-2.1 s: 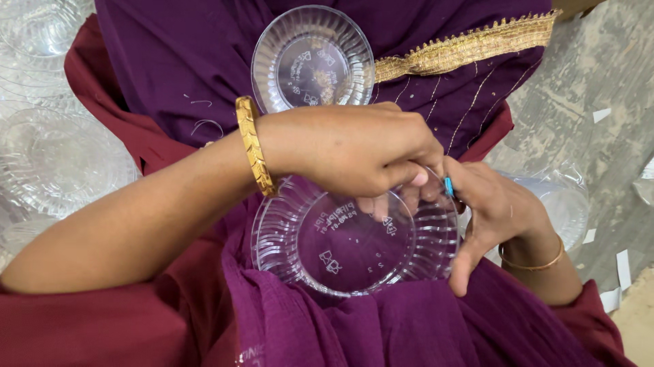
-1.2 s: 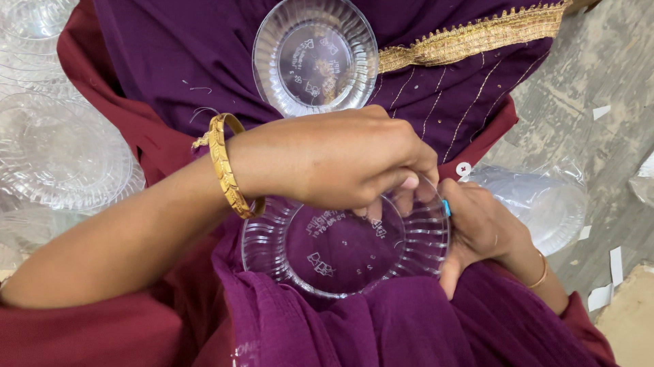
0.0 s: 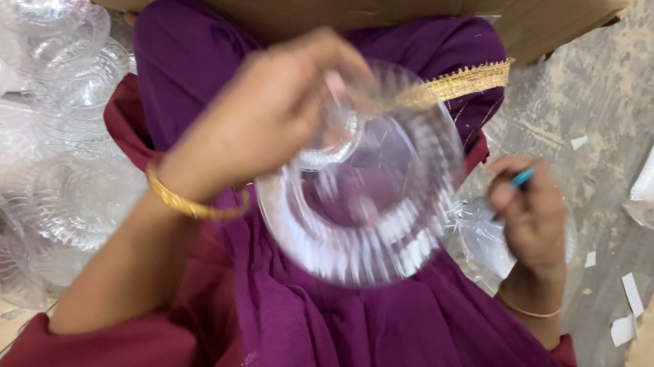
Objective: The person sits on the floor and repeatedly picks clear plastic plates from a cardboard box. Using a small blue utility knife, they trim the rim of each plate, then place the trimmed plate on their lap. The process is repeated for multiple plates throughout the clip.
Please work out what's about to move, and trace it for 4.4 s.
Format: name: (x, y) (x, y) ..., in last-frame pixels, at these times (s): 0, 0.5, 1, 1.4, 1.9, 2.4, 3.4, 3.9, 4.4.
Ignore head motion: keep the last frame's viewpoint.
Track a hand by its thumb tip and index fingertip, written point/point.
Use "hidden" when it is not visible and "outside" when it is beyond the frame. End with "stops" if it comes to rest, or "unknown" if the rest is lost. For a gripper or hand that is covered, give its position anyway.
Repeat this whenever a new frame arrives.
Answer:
blue utility knife: (520, 179) (479, 199) (478, 217) (475, 234) (476, 243) (463, 276) (449, 178) (422, 140) (419, 118)
clear ribbed plastic plate: (360, 173) (384, 262) (383, 269) (379, 276) (378, 281) (366, 276) (344, 175) (330, 131) (313, 126)
left hand: (342, 85)/(363, 78) (387, 170)/(403, 168) (382, 194)/(409, 168) (373, 221)/(407, 171) (367, 215)/(412, 180) (345, 210)/(387, 167) (279, 130)/(332, 58) (255, 27)/(256, 29) outside
right hand: (497, 187)/(498, 167) (494, 308)/(468, 216) (493, 326)/(459, 223) (482, 333)/(469, 234) (479, 342)/(464, 224) (444, 289)/(448, 258) (420, 166)/(425, 133) (393, 129)/(396, 113) (396, 110)/(395, 100)

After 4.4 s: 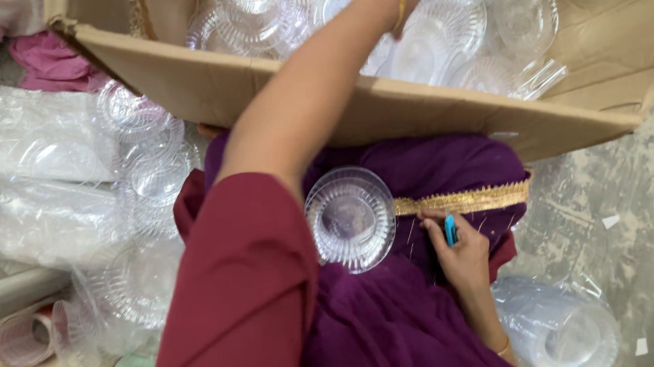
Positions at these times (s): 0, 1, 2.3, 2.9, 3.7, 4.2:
blue utility knife: (451, 230) (563, 156) (625, 158) (500, 263) (572, 295) (590, 302)
clear ribbed plastic plate: hidden outside (386, 123) (393, 249) (435, 231) (414, 232)
clear ribbed plastic plate: hidden hidden (574, 85) (399, 247) (555, 215) (591, 214)
left hand: (406, 45)/(407, 14) outside (320, 95)/(346, 79) (341, 219)/(334, 208) (352, 252)/(373, 178) (334, 238)/(354, 178)
right hand: (428, 222)/(427, 211) (526, 146)/(517, 150) (639, 99)/outside (462, 239)/(466, 227) (617, 259)/(613, 255) (638, 269)/(630, 272)

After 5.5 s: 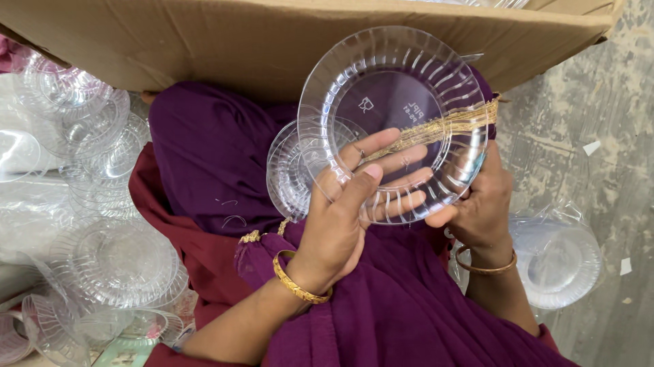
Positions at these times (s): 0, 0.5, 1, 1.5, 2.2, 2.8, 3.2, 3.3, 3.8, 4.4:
blue utility knife: hidden (478, 157) (456, 170) (420, 156) (401, 161) (389, 165) (436, 184) (478, 156) (460, 148) (466, 145)
clear ribbed plastic plate: (393, 126) (391, 114) (384, 108) (356, 96) (346, 96) (344, 91) (355, 111) (335, 178) (328, 165) (328, 165)
clear ribbed plastic plate: (393, 126) (390, 114) (384, 108) (355, 96) (346, 96) (344, 91) (355, 110) (335, 177) (326, 161) (326, 161)
left hand: (374, 164)/(394, 134) (374, 158)/(391, 125) (373, 154)/(384, 119) (364, 139)/(361, 103) (355, 129)/(353, 96) (350, 128)/(348, 97) (332, 140)/(337, 117) (311, 160)/(306, 135) outside outside
right hand: (427, 213)/(448, 148) (413, 217)/(441, 155) (424, 203)/(437, 171) (408, 169)/(409, 144) (367, 172)/(395, 133) (371, 162)/(383, 144) (467, 130)/(453, 148) (507, 118)/(481, 139) (474, 123)/(460, 139) (470, 120)/(464, 132)

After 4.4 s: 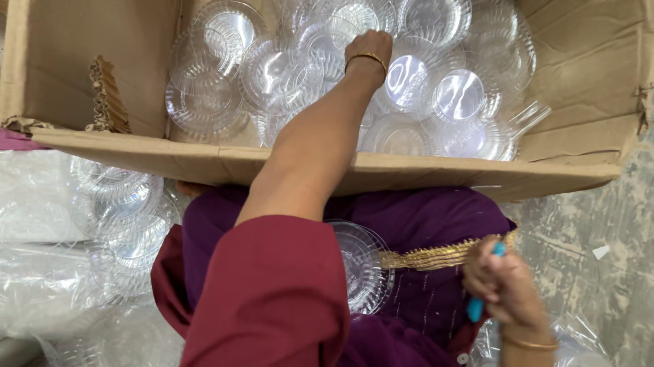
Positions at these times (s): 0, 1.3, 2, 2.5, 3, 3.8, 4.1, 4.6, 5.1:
blue utility knife: (487, 277) (594, 143) (501, 313) (598, 352) outside (553, 361) (548, 360) (458, 329) (555, 359)
clear ribbed plastic plate: hidden hidden (385, 294) (375, 305) (264, 270) (193, 276) (146, 280) (356, 312) (343, 287)
clear ribbed plastic plate: hidden (576, 38) (425, 246) (522, 264) (482, 249) (476, 247) (470, 248) (361, 312) (465, 280)
left hand: (379, 55)/(380, 45) outside/(306, 4) (313, 273)/(333, 246) (316, 285)/(304, 241) (203, 279)/(176, 239) (120, 278)/(103, 251) (64, 304)/(34, 287) (280, 302)/(297, 266) (252, 284)/(296, 249)
right hand: (492, 254)/(485, 261) (604, 65)/(594, 66) (480, 277)/(474, 261) (592, 306)/(578, 291) (525, 338)/(538, 289) (522, 330)/(527, 286) (513, 328)/(518, 286) (421, 312)/(420, 287) (531, 316)/(518, 299)

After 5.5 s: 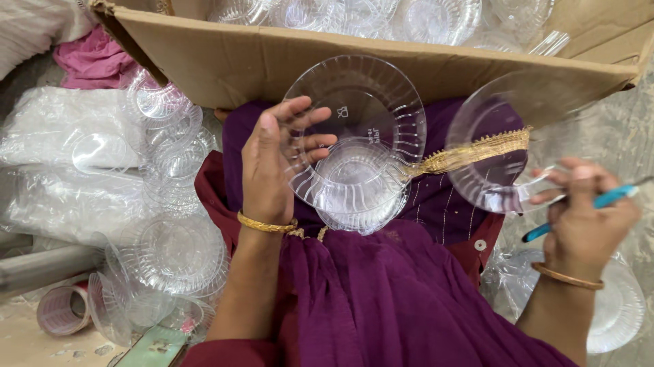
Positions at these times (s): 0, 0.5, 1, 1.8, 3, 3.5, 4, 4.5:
blue utility knife: (588, 207) (506, 196) (501, 204) (509, 196) (453, 187) (435, 186) (428, 184) (428, 182)
clear ribbed plastic plate: (353, 133) (404, 147) (403, 142) (426, 141) (373, 144) (361, 150) stops
clear ribbed plastic plate: (521, 141) (409, 146) (403, 142) (426, 141) (373, 144) (361, 150) stops
left hand: (264, 116)/(305, 102) (328, 134)/(365, 115) (385, 185)/(406, 153) (410, 187)/(428, 156) (368, 183)/(359, 139) (353, 186)/(348, 143) (357, 179)/(347, 138) (361, 179)/(348, 142)
right hand: (578, 162)/(562, 162) (476, 172)/(461, 157) (501, 209)/(481, 187) (451, 246)/(470, 202) (403, 226)/(442, 187) (386, 227)/(417, 175) (387, 216)/(415, 179) (382, 218)/(416, 177)

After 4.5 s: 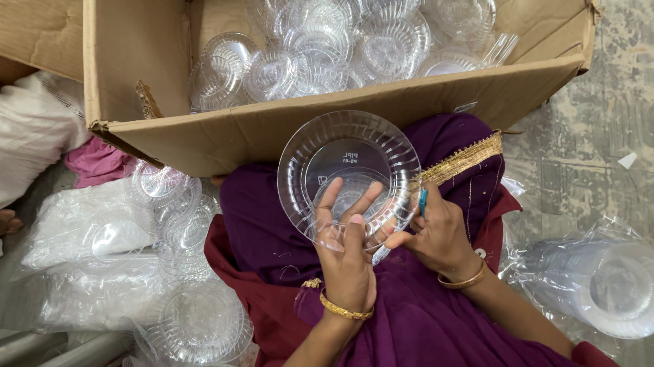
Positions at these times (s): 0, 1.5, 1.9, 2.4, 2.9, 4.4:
blue utility knife: (422, 201) (422, 209) (435, 197) (417, 202) (442, 192) (470, 190)
clear ribbed plastic plate: (349, 182) (355, 173) (364, 172) (353, 166) (360, 172) (347, 150)
clear ribbed plastic plate: (349, 182) (355, 173) (364, 172) (353, 166) (360, 172) (347, 150)
left hand: (358, 214)/(339, 181) (367, 207)/(341, 173) (370, 205)/(346, 171) (366, 199)/(338, 168) (363, 204)/(346, 171) (358, 198)/(337, 161)
right hand: (386, 246)/(411, 198) (390, 235)/(413, 195) (394, 234)/(420, 183) (389, 219)/(404, 194) (428, 206)/(431, 190) (445, 185)/(454, 183)

